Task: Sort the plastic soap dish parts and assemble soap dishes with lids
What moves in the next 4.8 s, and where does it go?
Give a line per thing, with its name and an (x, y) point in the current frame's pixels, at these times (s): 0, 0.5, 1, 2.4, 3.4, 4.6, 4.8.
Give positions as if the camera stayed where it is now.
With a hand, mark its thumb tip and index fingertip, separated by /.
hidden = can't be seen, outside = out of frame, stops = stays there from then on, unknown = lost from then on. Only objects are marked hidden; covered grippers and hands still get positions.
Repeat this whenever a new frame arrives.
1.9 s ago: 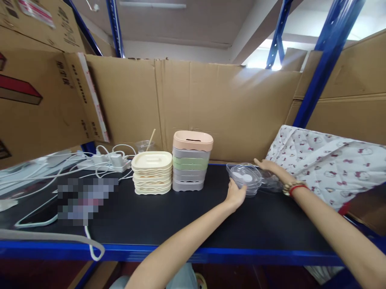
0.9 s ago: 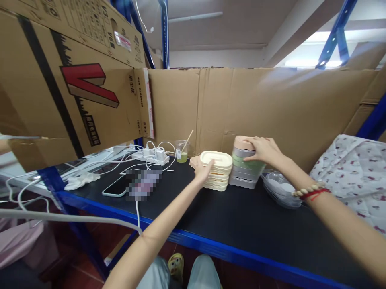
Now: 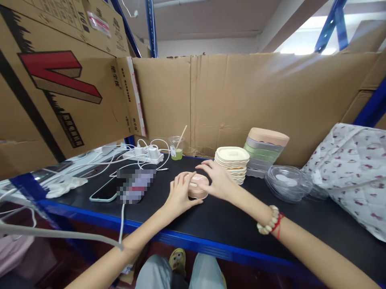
pink soap dish shell: (196, 185) (196, 184) (226, 150) (265, 131) (269, 131) (276, 123) (262, 128)
cream drain tray: hidden (200, 186) (187, 165) (192, 163) (233, 150) (218, 133) (218, 133)
left hand: (198, 199)/(195, 175) (193, 196)/(197, 170) (178, 149)/(187, 152) (181, 153)/(184, 154) (231, 158)/(223, 149) (217, 149)/(211, 147) (218, 146)/(212, 147)
right hand: (196, 183)/(195, 169) (195, 193)/(196, 182) (226, 165)/(227, 150) (283, 125)/(278, 128) (266, 171)/(284, 165) (267, 132)/(267, 130) (259, 142)/(258, 138)

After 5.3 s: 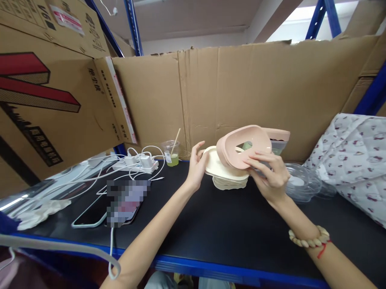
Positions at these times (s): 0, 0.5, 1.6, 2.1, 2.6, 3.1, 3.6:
pink soap dish shell: (244, 148) (226, 161) (225, 177) (219, 170) (205, 172) (216, 170) (221, 173)
cream drain tray: (218, 165) (202, 164) (225, 176) (219, 169) (204, 170) (215, 168) (219, 171)
clear lid with round sticker: hidden hidden hidden hidden (285, 176) (246, 158) (224, 167)
left hand: (208, 153)/(203, 144) (198, 155)/(198, 154) (215, 163)/(215, 162) (212, 162)/(208, 162) (192, 160)/(199, 158) (201, 158)/(201, 156) (219, 174)/(206, 160)
right hand: (247, 164)/(244, 161) (229, 176)/(226, 173) (237, 167)/(234, 159) (249, 161)/(245, 158) (276, 178)/(271, 172) (277, 159)/(277, 150) (230, 175)/(238, 162)

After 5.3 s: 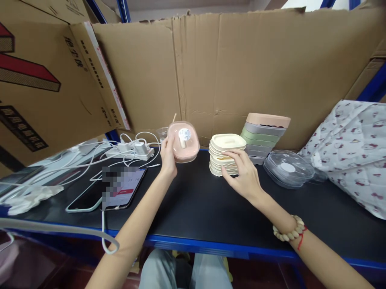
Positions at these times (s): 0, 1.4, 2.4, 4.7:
pink soap dish shell: (183, 143) (183, 162) stops
clear lid with round sticker: (184, 137) (185, 154) stops
white charging cable: (103, 227) (103, 227) (103, 227) (54, 130)
left hand: (175, 134)/(176, 136) (220, 131)/(218, 137) unknown
right hand: (224, 166)/(223, 153) (274, 146)/(287, 132) (142, 160)/(134, 150) (122, 133)/(123, 135)

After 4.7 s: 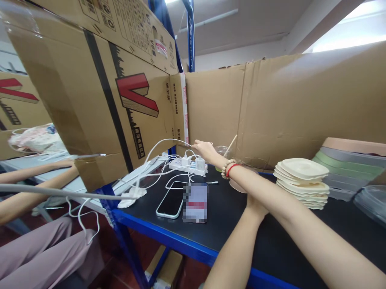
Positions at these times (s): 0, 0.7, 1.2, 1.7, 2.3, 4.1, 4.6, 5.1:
pink soap dish shell: (237, 185) (237, 185) (237, 185) (248, 177) (245, 180) stops
cream drain tray: (303, 169) (303, 169) (303, 169) (304, 167) (282, 156) hidden (274, 182) (276, 197)
pink soap dish shell: (355, 147) (355, 147) (355, 147) (355, 147) (355, 147) (344, 144) (374, 130) (284, 176)
white charging cable: (158, 144) (164, 165) (189, 216) stops
right hand: (196, 149)/(194, 151) (193, 150)/(192, 151) (270, 170)/(265, 163) (300, 172)/(294, 169) (303, 178)/(290, 172) (361, 149)/(358, 142) (370, 140)/(370, 142) (315, 203)/(299, 195)

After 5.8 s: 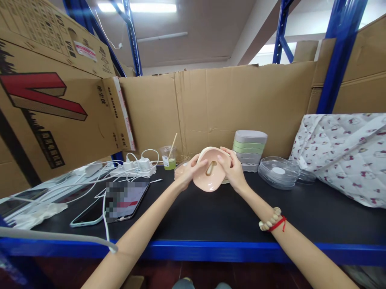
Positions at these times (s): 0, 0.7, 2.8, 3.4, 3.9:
clear lid with round sticker: (279, 169) (279, 169) (211, 164) (211, 166) (206, 171)
left hand: (208, 162)/(208, 156) (210, 163)/(208, 164) (205, 159)/(204, 156) (204, 159)/(208, 159) (204, 158)/(202, 156)
right hand: (218, 156)/(219, 150) (215, 160)/(214, 154) (219, 157)/(221, 152) (210, 161)/(209, 160) (204, 171)/(209, 159)

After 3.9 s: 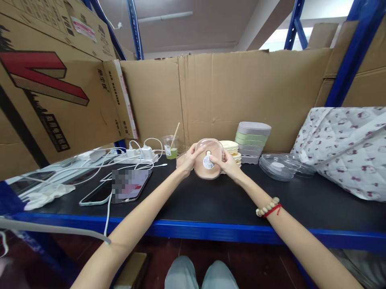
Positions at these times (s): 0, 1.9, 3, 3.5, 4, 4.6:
pink soap dish shell: (182, 162) (182, 162) (189, 158) (187, 157) (189, 157) (186, 160)
pink soap dish shell: (208, 160) (186, 152) stops
clear lid with round sticker: (208, 160) (186, 147) stops
left hand: (207, 146)/(205, 144) (186, 149)/(176, 139) (188, 154)/(179, 145) (191, 160)/(175, 145) (192, 163)/(173, 145) (211, 164)/(212, 157)
right hand: (207, 158)/(211, 148) (222, 151)/(220, 150) (219, 154)/(216, 154) (221, 155)/(217, 155) (235, 150)/(234, 145) (232, 154)/(228, 151)

